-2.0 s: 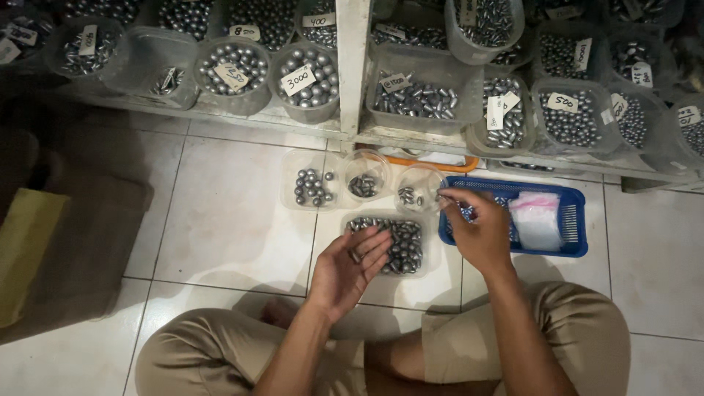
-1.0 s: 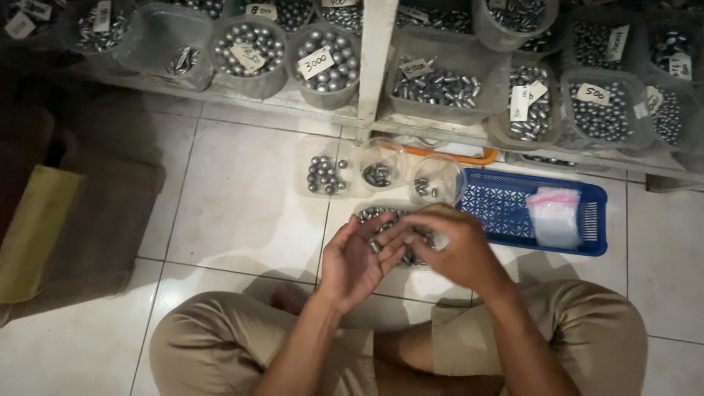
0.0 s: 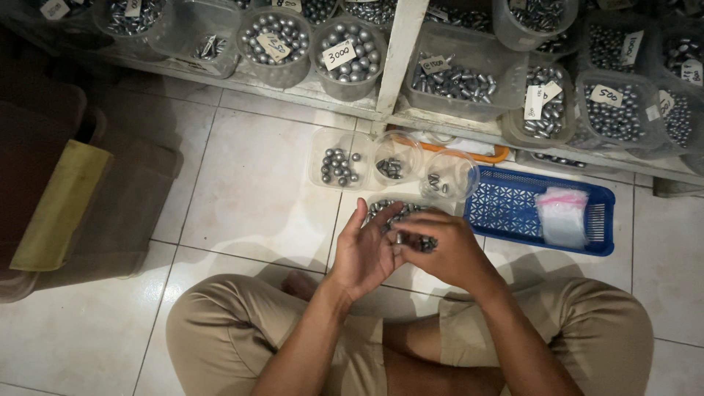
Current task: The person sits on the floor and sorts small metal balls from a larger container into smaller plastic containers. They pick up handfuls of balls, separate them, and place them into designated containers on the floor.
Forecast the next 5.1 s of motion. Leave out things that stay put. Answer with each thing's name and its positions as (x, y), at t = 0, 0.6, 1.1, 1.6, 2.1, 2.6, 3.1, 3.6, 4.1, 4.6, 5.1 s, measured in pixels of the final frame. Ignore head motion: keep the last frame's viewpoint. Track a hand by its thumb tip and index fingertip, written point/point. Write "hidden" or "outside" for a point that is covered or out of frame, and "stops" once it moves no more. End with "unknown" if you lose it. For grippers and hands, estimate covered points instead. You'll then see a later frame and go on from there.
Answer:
small oval metal sinker: (398, 239) (417, 216) (406, 166) hidden hidden hidden hidden hidden hidden hidden hidden
left hand: (357, 201)/(402, 207) (369, 204)/(387, 207) (359, 204)/(362, 201) (358, 203)/(359, 201) (365, 210)/(360, 208) stops
right hand: (399, 246)/(391, 226) (414, 220)/(418, 199) (412, 165)/(403, 158) (405, 164)/(396, 160) (401, 259)/(408, 240) (400, 252)/(405, 226) (392, 249)/(390, 213) (403, 249)/(394, 217) (398, 250)/(388, 221) (393, 250)/(393, 227) (393, 250)/(394, 232)

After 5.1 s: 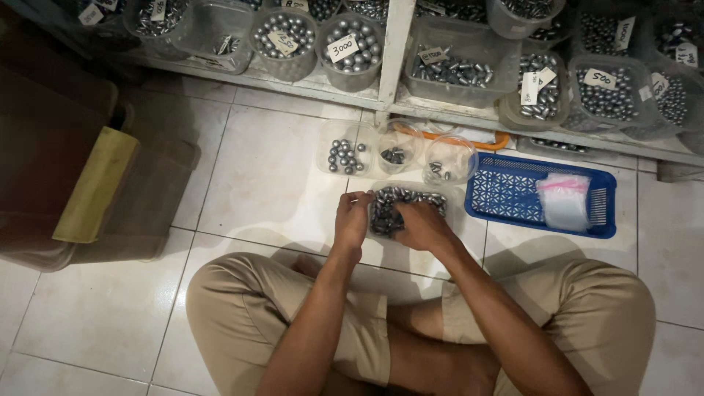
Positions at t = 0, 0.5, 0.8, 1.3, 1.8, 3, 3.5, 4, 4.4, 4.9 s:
handful of metal balls: hidden (407, 217) (410, 216) (403, 214) (393, 204) (392, 200) (396, 199) (404, 202) (406, 203) (407, 207)
small oval metal sinker: hidden hidden hidden hidden hidden (440, 185) (459, 163) (462, 165) (456, 163) hidden
left hand: (372, 192)/(365, 195) (367, 190)/(361, 190) (370, 191)/(370, 190) (397, 191)/(418, 192) (387, 181)/(411, 178) (378, 176)/(409, 173) (389, 192)/(410, 175) (405, 192)/(418, 182) (403, 187)/(422, 183) (404, 191)/(421, 190)
right hand: (396, 232)/(397, 216) (401, 227)/(397, 217) (402, 225)/(399, 212) (402, 224)/(390, 211) (420, 220)/(407, 181) (438, 195)/(443, 175) (465, 171)/(462, 158) (467, 164)/(467, 158) (467, 168)/(467, 159) (429, 193)/(420, 179)

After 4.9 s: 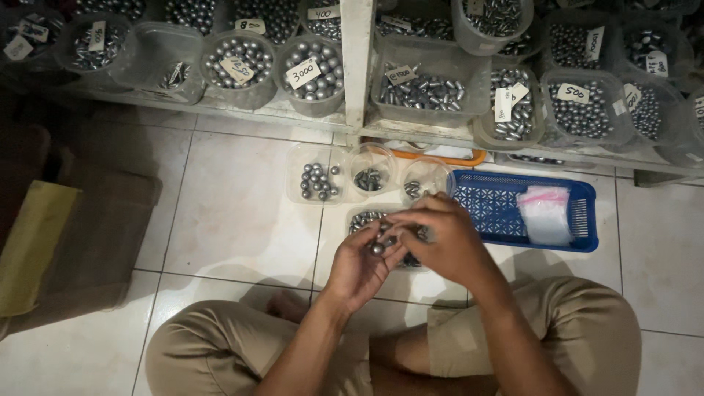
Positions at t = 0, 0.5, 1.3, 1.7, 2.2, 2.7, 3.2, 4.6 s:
handful of metal balls: (382, 241) (382, 246) (371, 241) (373, 242) (372, 240) (373, 239) (370, 239) (363, 238)
small oval metal sinker: hidden (385, 231) (434, 192) (440, 193) hidden hidden hidden hidden
small oval metal sinker: hidden hidden hidden hidden hidden hidden (381, 242) (397, 217)
left hand: (376, 224)/(395, 221) (374, 224)/(396, 225) (363, 219)/(390, 212) (368, 221)/(392, 213) (366, 220)/(392, 213) (363, 221)/(388, 215) (361, 218)/(390, 215) (355, 213)/(385, 210)
right hand: (401, 232)/(391, 217) (399, 229)/(386, 220) (441, 198)/(434, 185) (447, 196)/(439, 185) (443, 190)/(439, 181) (390, 247)/(376, 229) (386, 247)/(372, 237) (400, 227)/(396, 201)

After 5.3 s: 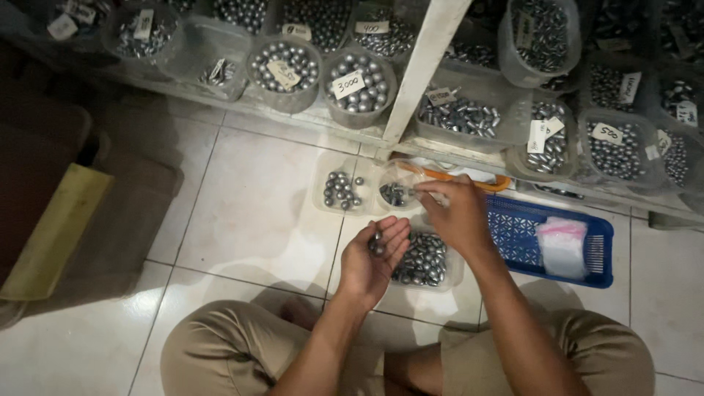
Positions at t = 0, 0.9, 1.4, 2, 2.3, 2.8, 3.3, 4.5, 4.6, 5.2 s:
handful of metal balls: (376, 243) (396, 254) (400, 260) (385, 252) (384, 252) (374, 249) (375, 246) hidden hidden hidden
small oval metal sinker: hidden (402, 246) (409, 257) (428, 237) (419, 241) (425, 211) (410, 193) hidden hidden hidden
small oval metal sinker: hidden hidden hidden hidden hidden hidden hidden (404, 251) (412, 252) (433, 234)
left hand: (374, 224)/(396, 219) (374, 216)/(421, 233) (382, 219)/(425, 233) (355, 216)/(407, 220) (355, 215)/(406, 220) (360, 217)/(390, 221) (357, 216)/(391, 219) (370, 217)/(423, 227) (370, 216)/(424, 226) (360, 215)/(416, 221)
right hand: (420, 198)/(414, 187) (410, 265)/(399, 234) (415, 262)/(411, 248) (435, 246)/(435, 232) (426, 246)/(426, 237) (434, 218)/(428, 210) (414, 197)/(407, 189) (417, 255)/(408, 243) (421, 257)/(412, 244) (438, 241)/(431, 229)

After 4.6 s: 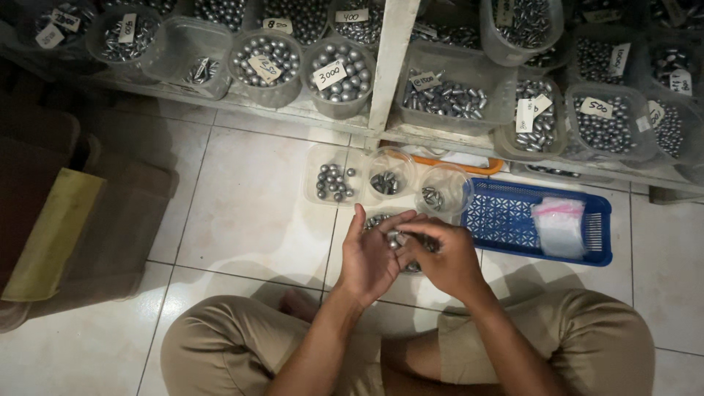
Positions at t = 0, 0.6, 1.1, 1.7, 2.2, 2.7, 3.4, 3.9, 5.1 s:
small oval metal sinker: (400, 238) (421, 219) (416, 208) (394, 175) hidden hidden hidden hidden hidden
round metal ball: (394, 243) (385, 240) (379, 242) (366, 232) (366, 233) (389, 237) (412, 235) (381, 229) hidden
left hand: (357, 205)/(413, 212) (346, 204)/(404, 207) (369, 212)/(396, 212) (360, 220)/(371, 205) (339, 206)/(376, 205) (344, 205)/(406, 206) (356, 206)/(395, 212) (301, 210)/(306, 206) (278, 218)/(302, 207)
right hand: (409, 242)/(400, 230) (426, 225)/(419, 214) (428, 217)/(425, 204) (403, 182)/(393, 171) (406, 189)/(394, 178) (396, 247)/(387, 226) (414, 249)/(412, 228) (382, 244)/(378, 219) (334, 189)/(327, 179)

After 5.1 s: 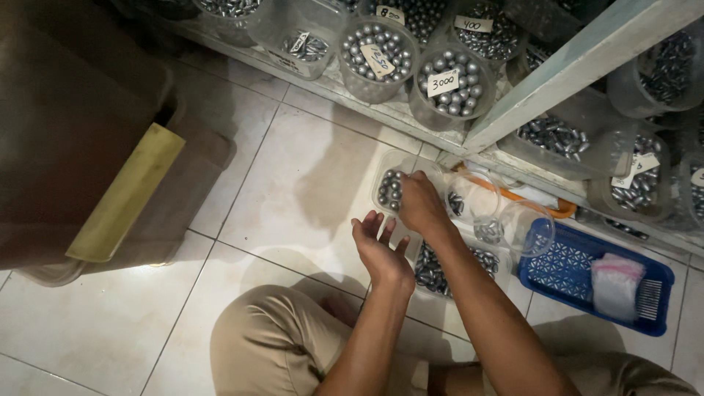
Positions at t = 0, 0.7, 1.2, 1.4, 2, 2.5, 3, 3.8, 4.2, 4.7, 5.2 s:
left hand: (353, 221)/(375, 213) (421, 222)/(413, 221) (440, 229)/(421, 232) (448, 232)/(428, 235) (448, 232)/(436, 236) (453, 230)/(437, 234) (418, 224)/(424, 234) (420, 222)/(423, 231) (421, 222)/(425, 231) stops
right hand: (405, 200)/(397, 187) (485, 295)/(475, 269) (481, 284)/(481, 263) (464, 291)/(481, 263) (453, 285)/(471, 246) (449, 290)/(468, 250) (443, 289)/(456, 261) (447, 288)/(454, 270) (453, 287)/(455, 267) (456, 287)/(452, 267) (454, 280)/(448, 270)

